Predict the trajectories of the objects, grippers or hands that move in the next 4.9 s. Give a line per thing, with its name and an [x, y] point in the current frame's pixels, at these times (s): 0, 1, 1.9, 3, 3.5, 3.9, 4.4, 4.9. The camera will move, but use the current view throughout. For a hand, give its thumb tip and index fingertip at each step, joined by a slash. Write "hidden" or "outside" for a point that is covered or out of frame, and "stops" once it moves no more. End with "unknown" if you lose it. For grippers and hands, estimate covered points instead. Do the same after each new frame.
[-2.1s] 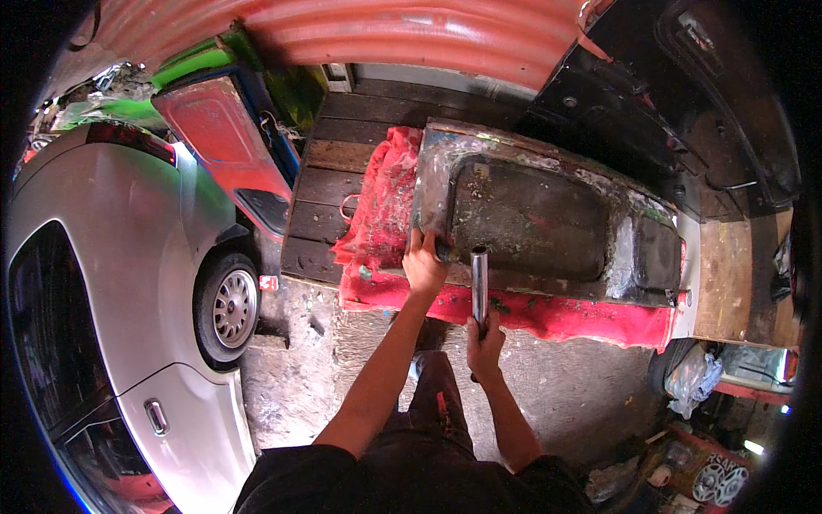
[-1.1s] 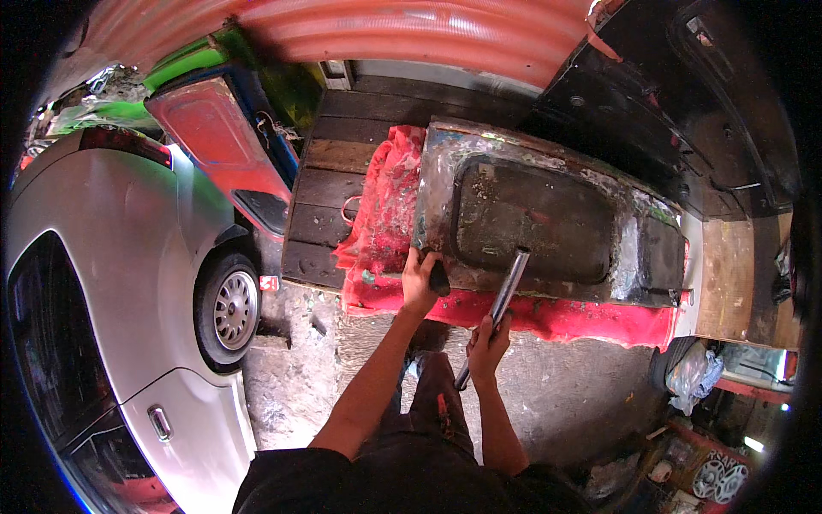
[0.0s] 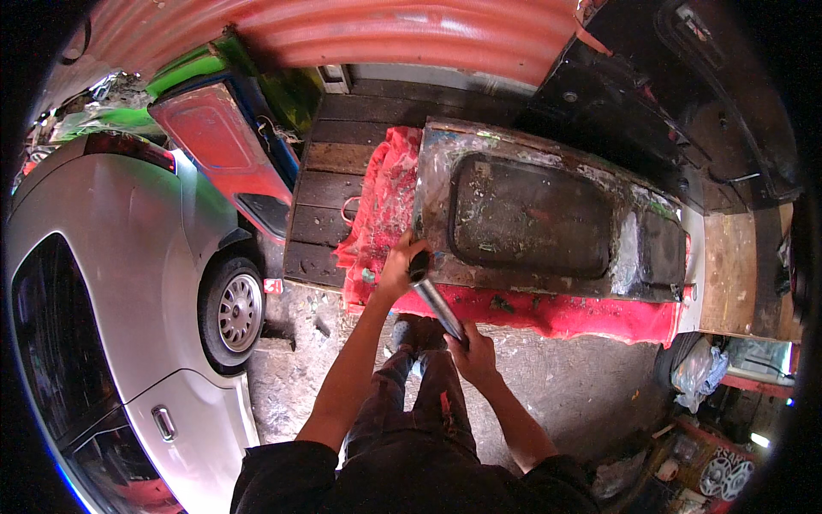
shiny metal pipe: [450, 324] [446, 329] [451, 304] [447, 320] [446, 323] [453, 321] [445, 324] [454, 325]
right hand: [445, 338]/[455, 325] [438, 340]/[448, 319] [445, 318]/[456, 301] [440, 331]/[451, 316] [441, 332]/[451, 322] [445, 332]/[455, 314] [438, 335]/[448, 322] [446, 335]/[457, 323]

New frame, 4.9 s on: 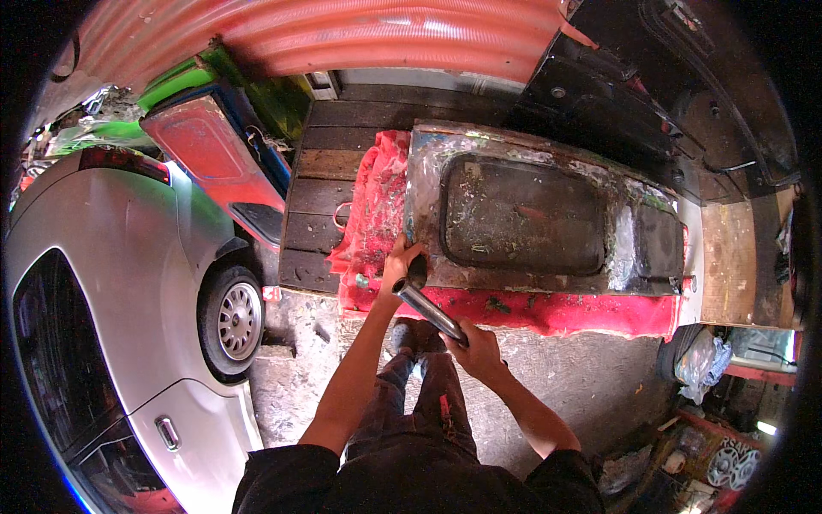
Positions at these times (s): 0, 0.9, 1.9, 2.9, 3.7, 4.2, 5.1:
shiny metal pipe: [450, 328] [456, 319] [447, 329] [450, 329] [445, 295] [457, 312] [462, 327]
short dark metal hand tool: [417, 270] [416, 263] [414, 265] [413, 269] [405, 259] [413, 258] [412, 240]
left hand: [425, 266]/[423, 252] [424, 262]/[420, 250] [427, 265]/[421, 254] [422, 270]/[421, 254] [422, 257]/[417, 247] [421, 254]/[418, 247] [421, 246]/[418, 233]
right hand: [442, 338]/[452, 326] [448, 322]/[462, 309] [441, 339]/[452, 324] [444, 341]/[454, 329] [442, 316]/[455, 300] [446, 325]/[461, 315] [451, 339]/[462, 334]

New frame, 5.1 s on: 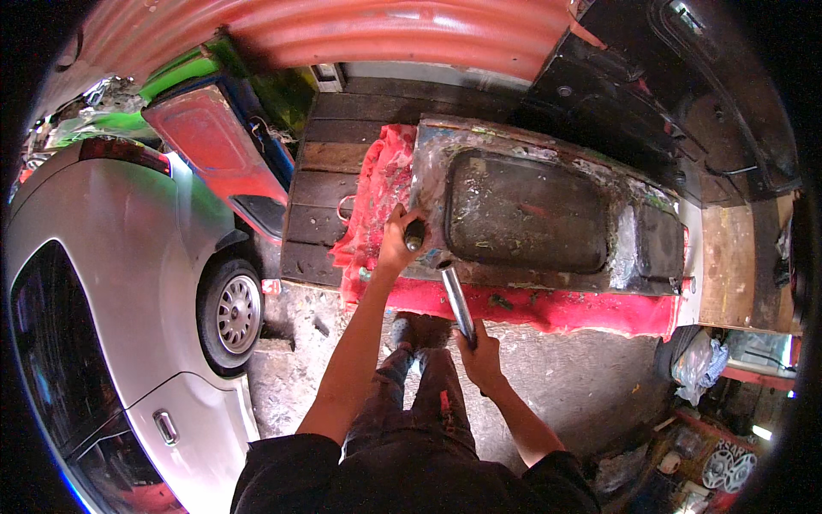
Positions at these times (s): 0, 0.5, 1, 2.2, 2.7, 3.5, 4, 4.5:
shiny metal pipe: [465, 323] [473, 331] [455, 264] [469, 254] [495, 242] [505, 257] [493, 239] [480, 212]
short dark metal hand tool: [415, 234] [403, 274] [391, 286] [416, 282] [457, 269] [446, 231] [423, 212] [418, 209]
left hand: [424, 240]/[422, 228] [410, 269]/[407, 258] [398, 276]/[389, 268] [423, 274]/[412, 269] [465, 264]/[459, 251] [453, 237]/[437, 220] [430, 217]/[413, 214] [431, 211]/[414, 211]
right hand: [453, 334]/[465, 329] [462, 335]/[473, 333] [451, 268]/[459, 260] [468, 262]/[467, 243] [486, 239]/[491, 243] [498, 256]/[503, 260] [485, 238]/[489, 244] [474, 214]/[480, 221]

